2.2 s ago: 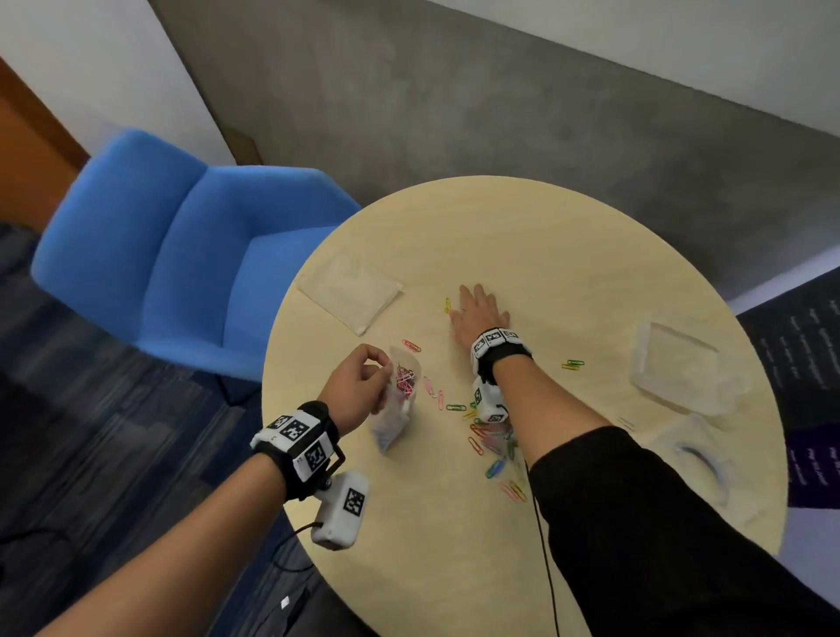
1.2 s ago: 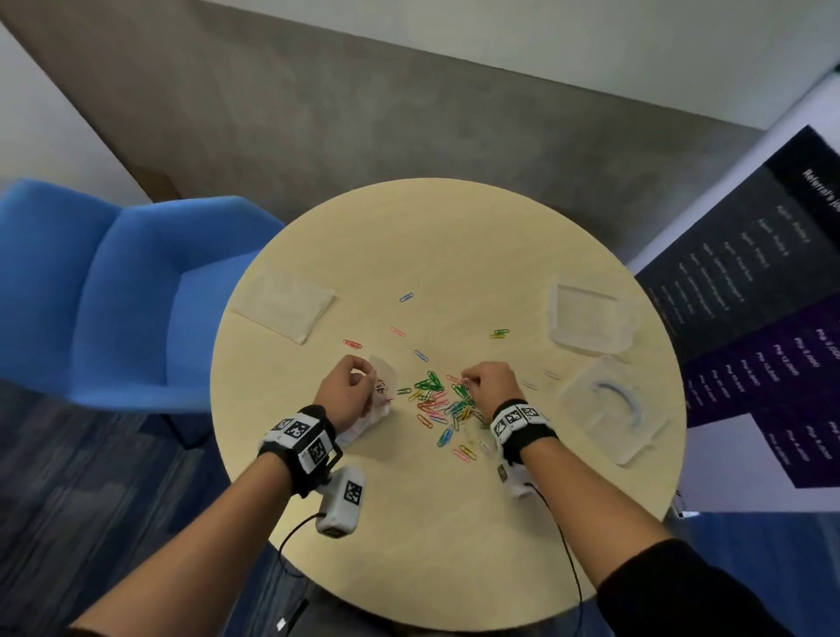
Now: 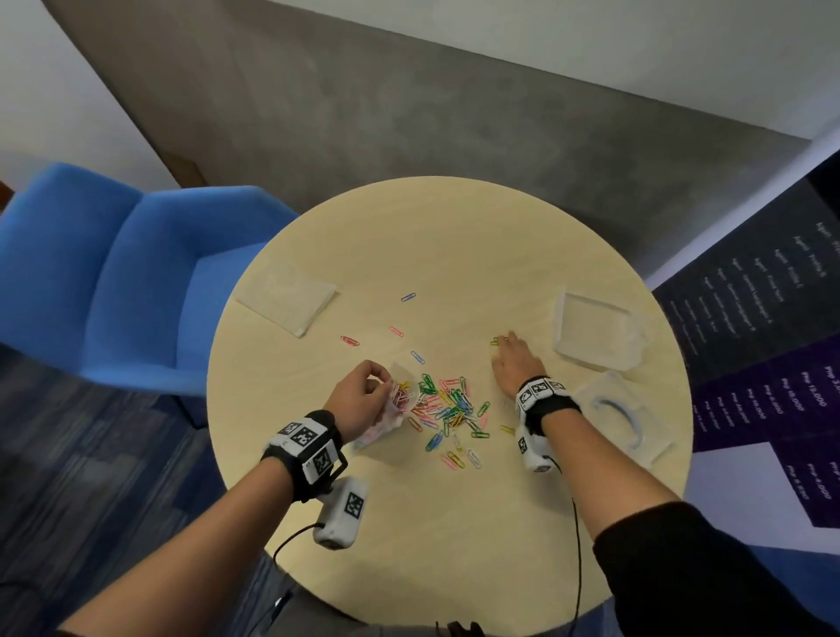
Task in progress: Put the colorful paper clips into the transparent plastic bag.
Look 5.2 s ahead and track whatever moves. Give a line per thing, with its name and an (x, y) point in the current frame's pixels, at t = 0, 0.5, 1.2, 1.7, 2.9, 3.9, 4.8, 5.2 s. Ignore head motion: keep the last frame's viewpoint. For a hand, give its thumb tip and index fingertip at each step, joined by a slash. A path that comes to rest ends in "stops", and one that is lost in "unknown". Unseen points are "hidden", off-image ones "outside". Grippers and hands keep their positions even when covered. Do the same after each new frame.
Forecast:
clear zip bag for paper clips: (388, 410) (396, 409) (395, 411) (399, 411) (317, 399) (362, 406) (405, 409) (405, 419)
colorful paper clips: (446, 408) (446, 408) (431, 413) (431, 422) (411, 421) (414, 422) (452, 436) (441, 436)
left hand: (391, 378)/(389, 384) (400, 379)/(399, 385) (400, 380)/(399, 387) (399, 381)/(398, 386) (304, 375)/(303, 376) (359, 378)/(358, 379) (405, 380)/(404, 384) (416, 381)/(415, 385)
right hand: (496, 357)/(499, 336) (497, 396)/(522, 379) (452, 430)/(450, 421) (420, 386)/(412, 380) (381, 310)/(391, 289) (399, 396)/(391, 369) (463, 411)/(453, 408) (425, 391)/(424, 382)

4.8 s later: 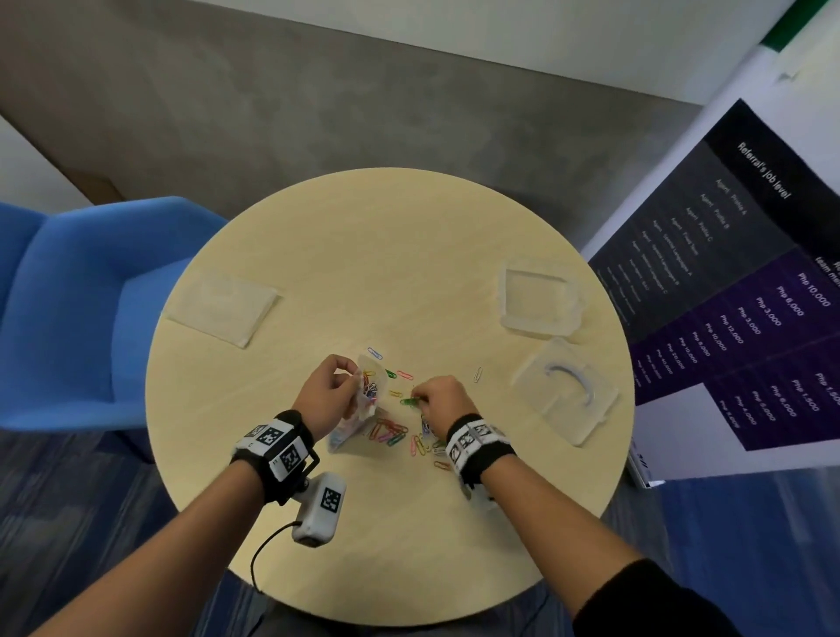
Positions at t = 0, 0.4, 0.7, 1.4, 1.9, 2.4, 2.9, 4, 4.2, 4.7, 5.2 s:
clear zip bag for paper clips: (360, 403) (361, 413) (359, 412) (352, 400) (327, 389) (310, 401) (327, 414) (332, 418) (335, 416) (356, 419) (341, 401)
colorful paper clips: (409, 423) (394, 423) (385, 427) (388, 425) (388, 425) (388, 425) (406, 434) (390, 415) (397, 407) (384, 416) (393, 407)
left hand: (357, 374)/(356, 379) (367, 374)/(367, 378) (363, 369)/(360, 374) (351, 364)/(347, 368) (309, 366)/(310, 364) (296, 375)/(298, 375) (324, 382)/(324, 385) (328, 385)/(328, 389) (330, 388)/(332, 387) (353, 381)/(353, 381) (324, 374)/(325, 374)
right hand: (420, 398)/(411, 396) (377, 382)/(376, 374) (376, 375)/(361, 378) (377, 364)/(376, 356) (365, 361)/(363, 338) (442, 383)/(443, 367) (424, 447)/(467, 398) (396, 412)/(396, 409) (402, 397)/(407, 392) (369, 395)/(357, 392) (411, 354)/(407, 349)

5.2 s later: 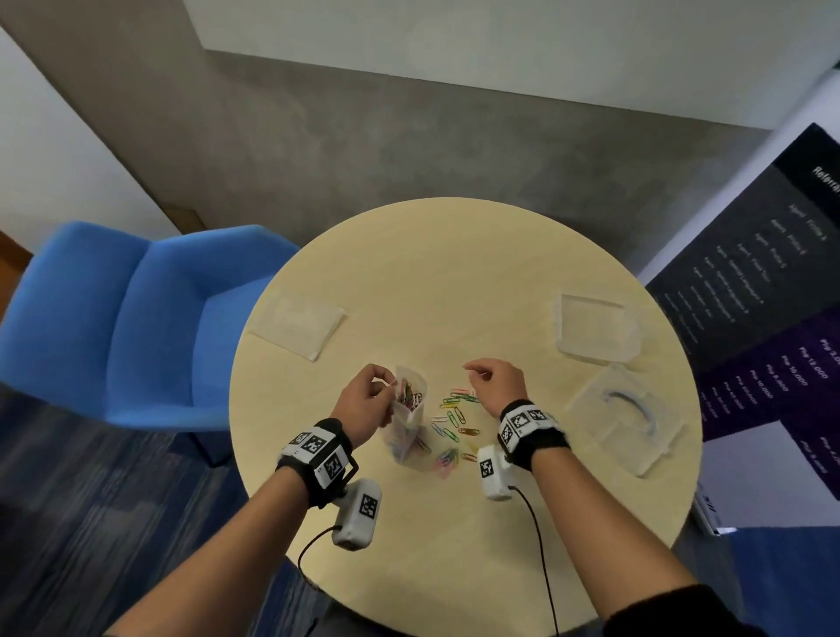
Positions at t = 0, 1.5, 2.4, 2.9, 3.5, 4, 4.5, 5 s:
clear zip bag for paper clips: (406, 414) (404, 418) (415, 428) (408, 415) (406, 417) (409, 418) (413, 420) (414, 427)
colorful paper clips: (451, 424) (453, 447) (461, 446) (449, 452) (472, 423) (475, 453) (466, 451) (430, 394)
left hand: (390, 387)/(392, 388) (402, 388)/(402, 391) (420, 388)/(420, 390) (400, 385)/(398, 387) (396, 387)/(395, 388) (401, 385)/(401, 388) (412, 387)/(410, 391) (415, 389)/(415, 392)
right hand: (470, 373)/(465, 368) (473, 461)/(468, 455) (457, 380)/(443, 377) (437, 420)/(444, 391) (462, 456)/(462, 455) (478, 477)/(463, 442) (476, 449)/(478, 448) (430, 397)/(432, 386)

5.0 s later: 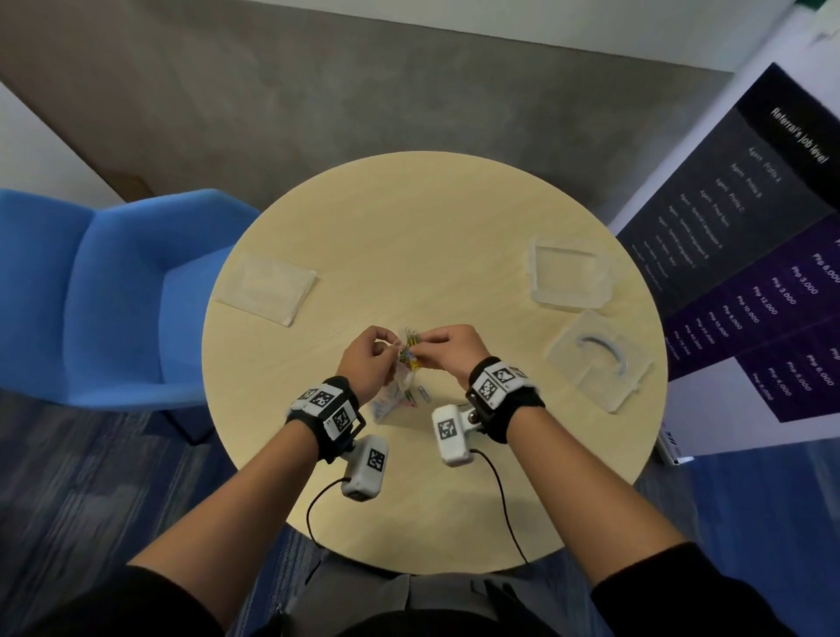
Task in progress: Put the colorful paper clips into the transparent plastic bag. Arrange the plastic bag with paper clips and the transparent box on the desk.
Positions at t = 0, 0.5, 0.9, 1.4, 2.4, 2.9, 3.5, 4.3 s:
clear zip bag for paper clips: (396, 381) (379, 368) (379, 372) (386, 372) (386, 373) (391, 374) (415, 381) (394, 384)
colorful paper clips: (411, 348) (385, 351) (387, 353) (393, 353) (396, 357) (401, 357) (422, 373) (395, 384)
left hand: (396, 344)/(396, 347) (368, 340)/(369, 342) (373, 340)/(372, 344) (382, 338)/(381, 344) (386, 344)/(386, 347) (391, 345)/(390, 346) (406, 349)/(409, 356) (371, 355)/(387, 344)
right hand: (411, 350)/(413, 340) (414, 403)/(398, 390) (445, 423)/(444, 381) (502, 440)/(472, 409) (461, 338)/(463, 335) (456, 343)/(447, 339) (483, 414)/(491, 418) (417, 373)/(431, 371)

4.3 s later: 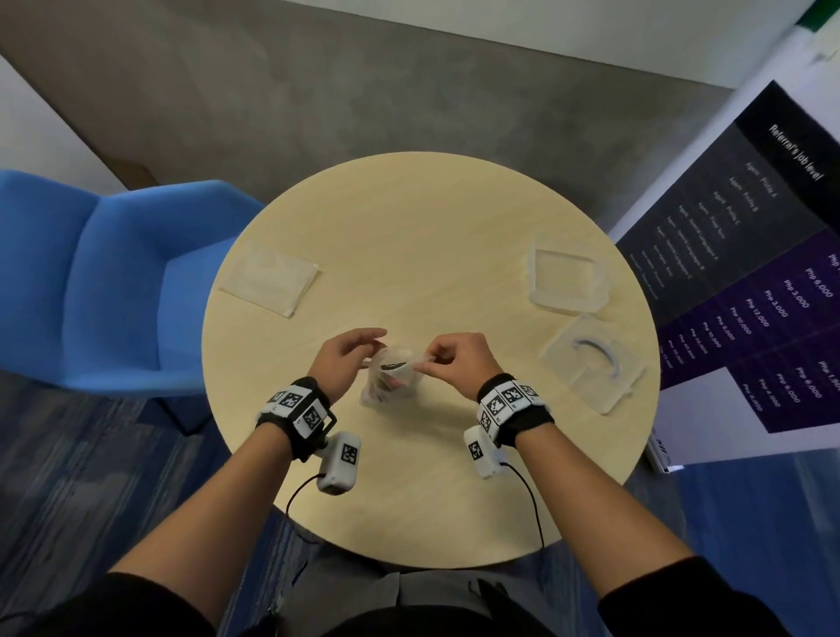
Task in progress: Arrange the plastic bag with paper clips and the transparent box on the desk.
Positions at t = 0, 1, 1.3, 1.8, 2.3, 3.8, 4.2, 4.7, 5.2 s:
clear zip bag for paper clips: (392, 376) (398, 355) (397, 354) (395, 335) (361, 371) (374, 367) stops
colorful paper clips: (392, 376) hidden hidden (391, 339) (354, 377) (377, 376) stops
flat empty plastic bags: (270, 280) (270, 280) (270, 280) (270, 280) (270, 280) (416, 302) (452, 377) (443, 390) (435, 393)
transparent plastic box: (567, 280) (567, 280) (567, 280) (567, 280) (567, 280) (452, 368) (448, 386) stops
left hand: (370, 348)/(386, 338) (384, 345)/(385, 342) (384, 342)/(389, 344) (363, 314)/(368, 323) (347, 340)/(357, 333) (404, 304)/(409, 300) (422, 368)/(448, 368) (438, 374)/(433, 374) (411, 370)/(421, 364)
right hand: (415, 367)/(429, 366) (388, 349)/(393, 337) (391, 338)/(393, 335) (427, 327)/(424, 332) (402, 353)/(399, 358) (468, 384)/(475, 348) (476, 387)/(462, 373) (496, 353)/(489, 347) (562, 381)/(634, 368)

